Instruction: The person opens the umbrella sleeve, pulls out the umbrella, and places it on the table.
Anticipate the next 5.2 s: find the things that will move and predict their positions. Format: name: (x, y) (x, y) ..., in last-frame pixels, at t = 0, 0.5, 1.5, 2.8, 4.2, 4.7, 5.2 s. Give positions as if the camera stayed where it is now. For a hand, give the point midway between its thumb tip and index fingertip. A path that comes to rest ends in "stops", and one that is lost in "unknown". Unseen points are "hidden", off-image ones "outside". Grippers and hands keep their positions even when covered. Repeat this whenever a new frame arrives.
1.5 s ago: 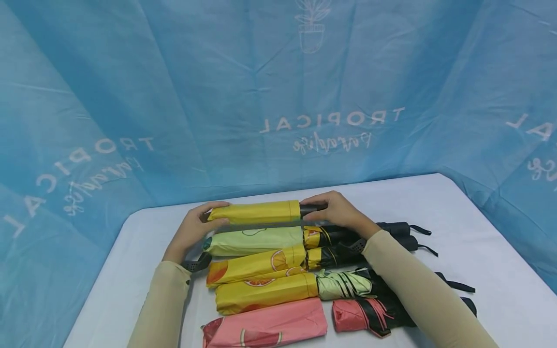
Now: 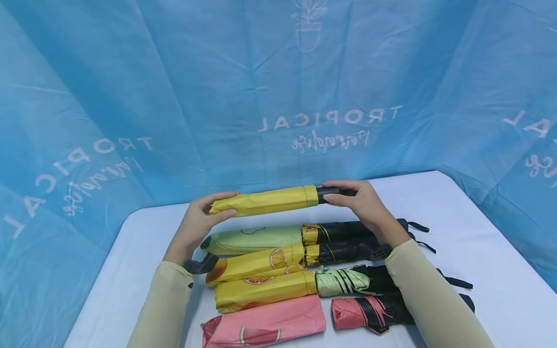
plain yellow umbrella sleeve: (265, 202) (262, 201) (258, 202) (257, 203) (242, 203) (240, 206) (244, 212)
black and yellow folded umbrella: (331, 194) (330, 192) (332, 191) (332, 192) (339, 193) (348, 194) (354, 202)
left hand: (231, 203) (228, 202) (223, 203) (219, 203) (205, 201) (205, 204) (209, 209)
right hand: (318, 191) (324, 187) (337, 183) (348, 182) (372, 180) (382, 182) (384, 187)

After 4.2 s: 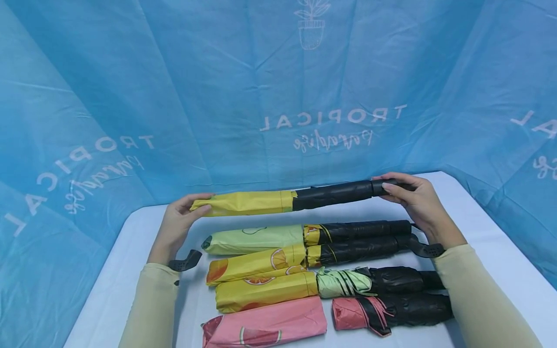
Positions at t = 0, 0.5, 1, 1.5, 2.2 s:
plain yellow umbrella sleeve: (244, 203) (242, 205) (245, 212) (251, 217) (254, 219)
black and yellow folded umbrella: (341, 193) (350, 195) (356, 202) (351, 208) (351, 214)
left hand: (206, 201) (206, 203) (210, 208) (219, 215) (223, 219)
right hand: (375, 180) (385, 182) (388, 187) (382, 192) (379, 198)

